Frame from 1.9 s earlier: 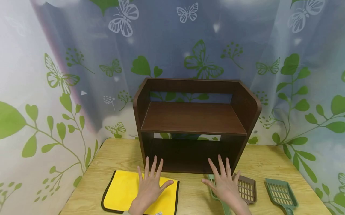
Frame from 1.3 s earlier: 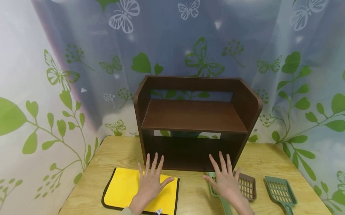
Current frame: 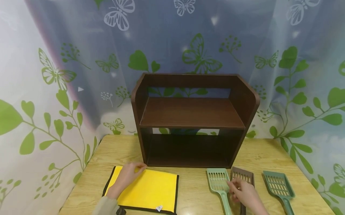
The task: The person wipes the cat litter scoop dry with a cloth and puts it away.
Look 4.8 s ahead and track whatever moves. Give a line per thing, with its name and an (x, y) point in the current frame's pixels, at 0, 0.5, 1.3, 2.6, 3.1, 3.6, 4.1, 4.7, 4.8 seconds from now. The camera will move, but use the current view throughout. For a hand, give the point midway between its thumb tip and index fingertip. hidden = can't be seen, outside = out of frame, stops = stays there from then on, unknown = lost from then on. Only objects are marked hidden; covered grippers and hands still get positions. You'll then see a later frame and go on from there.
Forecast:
yellow cloth with black trim: (142, 190) (142, 190) (142, 190) (146, 178) (154, 168) (159, 165) (161, 161) (172, 170) (172, 170)
light green litter scoop: (220, 187) (220, 187) (221, 183) (205, 164) (195, 161) (194, 161) (195, 161) (197, 165) (198, 165)
left hand: (148, 164) (149, 169) (148, 167) (150, 151) (159, 142) (162, 137) (179, 139) (197, 156) (197, 157)
right hand: (224, 180) (222, 189) (225, 187) (209, 168) (200, 166) (200, 165) stops

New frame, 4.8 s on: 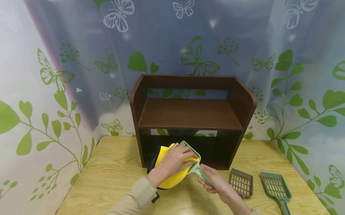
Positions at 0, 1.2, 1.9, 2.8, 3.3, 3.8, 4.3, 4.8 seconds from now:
yellow cloth with black trim: (170, 170) (173, 173) (168, 179) (162, 166) (160, 171) (165, 171) (166, 167) (166, 171)
left hand: (195, 158) (197, 156) (189, 165) (182, 148) (178, 152) (175, 147) (180, 141) (177, 145)

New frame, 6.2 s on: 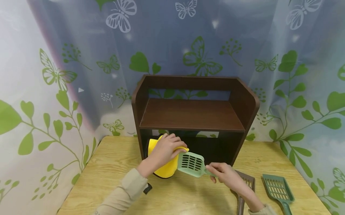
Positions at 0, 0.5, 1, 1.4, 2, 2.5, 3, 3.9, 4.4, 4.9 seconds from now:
yellow cloth with black trim: (165, 164) (166, 164) (166, 157) (171, 152) (165, 170) (178, 169) (183, 166) (191, 178) (181, 167) (172, 171)
light green litter scoop: (197, 167) (197, 167) (197, 169) (196, 173) (199, 169) (203, 158) (199, 160) (203, 152) (199, 158) (193, 169)
left hand: (186, 148) (190, 150) (194, 153) (200, 159) (187, 148) (180, 140) (179, 139) (187, 149) (178, 140) (178, 141)
right hand: (206, 168) (206, 168) (205, 170) (204, 170) (209, 170) (208, 162) (200, 166) (203, 160) (201, 167) (200, 176)

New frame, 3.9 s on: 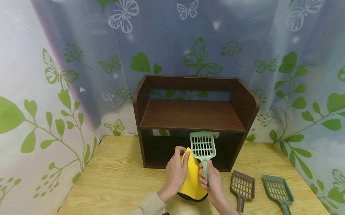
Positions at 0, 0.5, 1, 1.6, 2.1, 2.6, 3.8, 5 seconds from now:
yellow cloth with black trim: (191, 178) (182, 167) (172, 171) (171, 168) (168, 170) (165, 172) (161, 173) (170, 171)
light green litter scoop: (204, 152) (199, 158) (193, 169) (197, 158) (197, 129) (183, 108) (164, 107) (165, 107)
left hand: (188, 149) (179, 140) (179, 141) (175, 141) (172, 144) (169, 146) (165, 147) (176, 149)
right hand: (203, 160) (201, 167) (200, 175) (204, 164) (204, 138) (184, 117) (168, 111) (227, 146)

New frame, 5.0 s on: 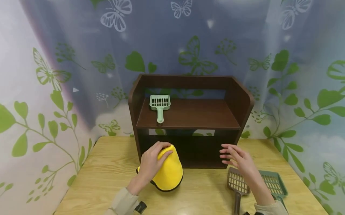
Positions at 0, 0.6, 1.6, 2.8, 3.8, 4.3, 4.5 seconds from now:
brown litter scoop: (238, 187) (238, 187) (244, 187) (201, 166) (194, 161) (194, 164) (196, 161)
left hand: (172, 147) (174, 149) (170, 149) (180, 142) (194, 156) (182, 145) (183, 146)
right hand: (222, 143) (235, 173) (242, 190) (205, 169) (193, 164) (194, 168) (197, 166)

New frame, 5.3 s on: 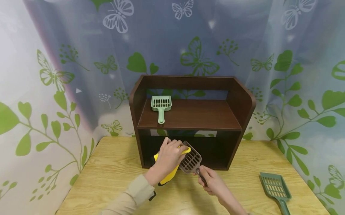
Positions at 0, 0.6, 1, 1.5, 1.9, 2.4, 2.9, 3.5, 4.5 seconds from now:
yellow cloth with black trim: (168, 168) (170, 155) (168, 155) (160, 175) (168, 173) (170, 170) (170, 174) (165, 168) (177, 165)
brown litter scoop: (193, 164) (196, 161) (196, 162) (200, 162) (197, 161) (190, 166) (192, 164) (188, 171) (182, 179)
left hand: (186, 149) (195, 161) (187, 162) (178, 153) (174, 146) (178, 141) (175, 145) (175, 143) (189, 155)
right hand: (195, 166) (197, 164) (200, 166) (204, 166) (201, 166) (196, 171) (198, 168) (196, 174) (194, 176)

